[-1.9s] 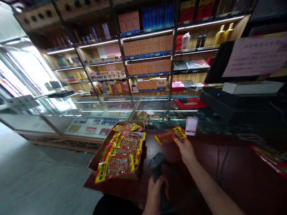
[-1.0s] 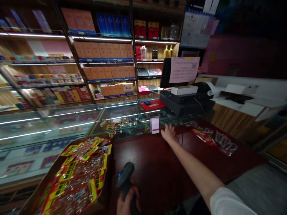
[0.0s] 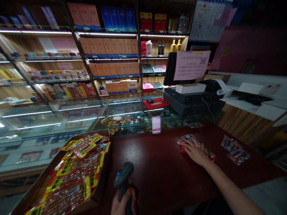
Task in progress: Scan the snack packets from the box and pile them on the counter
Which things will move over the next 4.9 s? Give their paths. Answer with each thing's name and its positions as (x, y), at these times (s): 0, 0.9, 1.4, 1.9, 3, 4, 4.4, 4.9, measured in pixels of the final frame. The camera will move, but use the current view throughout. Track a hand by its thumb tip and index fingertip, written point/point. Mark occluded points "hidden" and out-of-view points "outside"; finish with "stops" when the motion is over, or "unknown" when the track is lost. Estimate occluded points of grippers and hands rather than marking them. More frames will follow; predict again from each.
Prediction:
black handheld barcode scanner: hidden (128, 186) (131, 192) (131, 191) (124, 197) (125, 184) (127, 187) (136, 190)
small clear dark snack packet: (185, 142) (147, 159) (147, 159) (147, 159) (36, 186) hidden hidden hidden
small clear dark snack packet: (192, 140) (183, 146) (183, 146) (183, 146) hidden hidden (150, 154) (143, 162)
red snack packet: (207, 156) (200, 158) stops
right hand: (184, 147)/(180, 144) (149, 158)/(148, 154) (149, 158)/(149, 155) (150, 159)/(149, 156) (49, 178)/(35, 187) unknown

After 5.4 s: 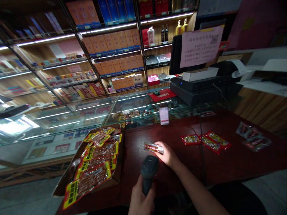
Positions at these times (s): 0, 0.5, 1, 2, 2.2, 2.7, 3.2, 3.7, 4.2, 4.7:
black handheld barcode scanner: (148, 171) (149, 172) (152, 167) (154, 163) (153, 163) (154, 161) (146, 165) (137, 169) (134, 168) (138, 164)
small clear dark snack packet: (154, 148) (153, 148) (154, 148) (153, 147) (153, 147) (152, 147) (155, 146) (80, 167) hidden hidden
left hand: (158, 182)/(153, 181) (157, 182)/(154, 181) (158, 179)/(156, 178) (161, 172)/(158, 171) (160, 173)/(157, 172) (160, 170)/(158, 170) (153, 173)/(151, 172) (143, 171)/(145, 170) (142, 171)/(143, 171) (143, 170)/(143, 169)
right hand: (153, 150)/(154, 145) (154, 150)/(154, 144) (154, 150)/(154, 144) (154, 150)/(154, 143) (153, 149)/(153, 143) (153, 150)/(153, 143) (157, 148)/(157, 142) (97, 158)/(91, 160) (120, 146)/(106, 149) (189, 141)/(187, 135)

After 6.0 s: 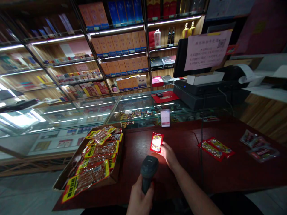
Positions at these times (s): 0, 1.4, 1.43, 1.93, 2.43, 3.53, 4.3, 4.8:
black handheld barcode scanner: (148, 171) (135, 180) (136, 179) (137, 165) (137, 167) (146, 171) (149, 172) (150, 167)
red snack packet: (157, 143) (77, 161) stops
red snack packet: (212, 151) (212, 151) (212, 151) (205, 144) (214, 146) (154, 144) (158, 141) (158, 141)
left hand: (155, 182)/(153, 181) (143, 174)/(144, 172) (143, 174)/(143, 172) (142, 173)/(141, 172) (142, 174)/(141, 176) (153, 183)/(150, 183) (155, 184)/(152, 186) (157, 178)/(153, 179)
right hand: (159, 141)/(157, 141) (91, 155)/(83, 159) (98, 152)/(91, 154) (205, 143)/(209, 138) (219, 150)/(222, 148) (158, 147)/(158, 140) (160, 142)/(157, 142) (159, 142)/(157, 142)

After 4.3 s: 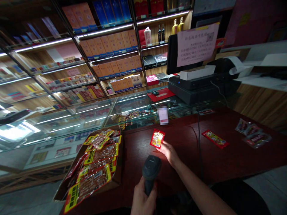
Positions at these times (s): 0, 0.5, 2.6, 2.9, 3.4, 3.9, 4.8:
black handheld barcode scanner: (151, 171) (151, 166) (147, 168) (146, 164) (140, 169) (139, 171) (140, 167)
red snack packet: (157, 139) (157, 139) (156, 140) (157, 140) (126, 134) (106, 133) (111, 130)
red snack packet: (215, 139) (215, 139) (215, 139) (215, 139) (215, 139) (206, 137) (192, 134)
left hand: (158, 183)/(155, 185) (159, 177)/(156, 178) (154, 182)/(150, 181) (154, 175)/(151, 175) (146, 176)/(147, 174) (145, 178)/(146, 175) (146, 174)/(146, 172)
right hand: (160, 141)/(157, 141) (159, 140)/(156, 140) (156, 141)/(154, 141) (158, 141)/(156, 142) (133, 135)/(129, 133) (106, 131)/(108, 128) (190, 135)/(190, 132)

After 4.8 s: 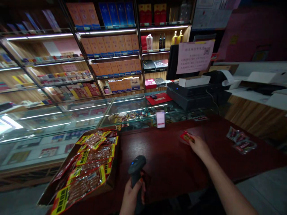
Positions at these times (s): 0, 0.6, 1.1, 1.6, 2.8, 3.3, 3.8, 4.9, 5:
black handheld barcode scanner: (136, 170) (144, 176) (146, 175) (134, 170) hidden hidden (131, 171) (137, 174) (137, 173)
red snack packet: (187, 138) (152, 146) (152, 146) hidden (109, 130) stops
small clear dark snack packet: (200, 118) (200, 118) (200, 118) (200, 118) (200, 118) (199, 118) (161, 143) (150, 148) (150, 148)
left hand: (142, 177)/(142, 175) (153, 186)/(148, 186) (153, 187)/(149, 185) (140, 177)/(140, 175) unknown
right hand: (185, 139)/(186, 137) (152, 144)/(151, 142) (152, 143)/(151, 142) unknown

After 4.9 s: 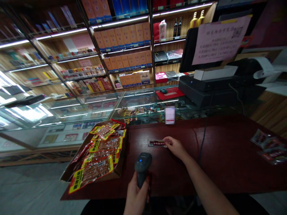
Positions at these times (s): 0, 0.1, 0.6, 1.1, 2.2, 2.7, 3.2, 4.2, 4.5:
black handheld barcode scanner: (143, 167) (143, 167) (143, 165) (145, 161) (135, 164) (136, 160) (136, 161) (137, 163) (140, 169)
small clear dark snack packet: (157, 143) (157, 144) (157, 144) (158, 144) (117, 123) hidden hidden hidden hidden
bunch of clear dark snack packets: (271, 147) (271, 147) (271, 147) (271, 147) (271, 147) (271, 147) (240, 137) (173, 142) (187, 146)
small clear dark snack packet: hidden hidden hidden hidden hidden hidden hidden (168, 139) (159, 146)
left hand: (150, 177)/(147, 176) (151, 176)/(147, 177) (151, 176)/(147, 177) (152, 169)/(148, 169) (140, 171)/(141, 173) (143, 170)/(142, 168) unknown
right hand: (163, 142)/(163, 141) (163, 142)/(163, 141) (163, 142)/(163, 141) (163, 142)/(162, 141) (120, 124)/(120, 120) (210, 130)/(217, 127) (218, 136)/(224, 129) (179, 142)/(177, 140) (162, 145)/(161, 144)

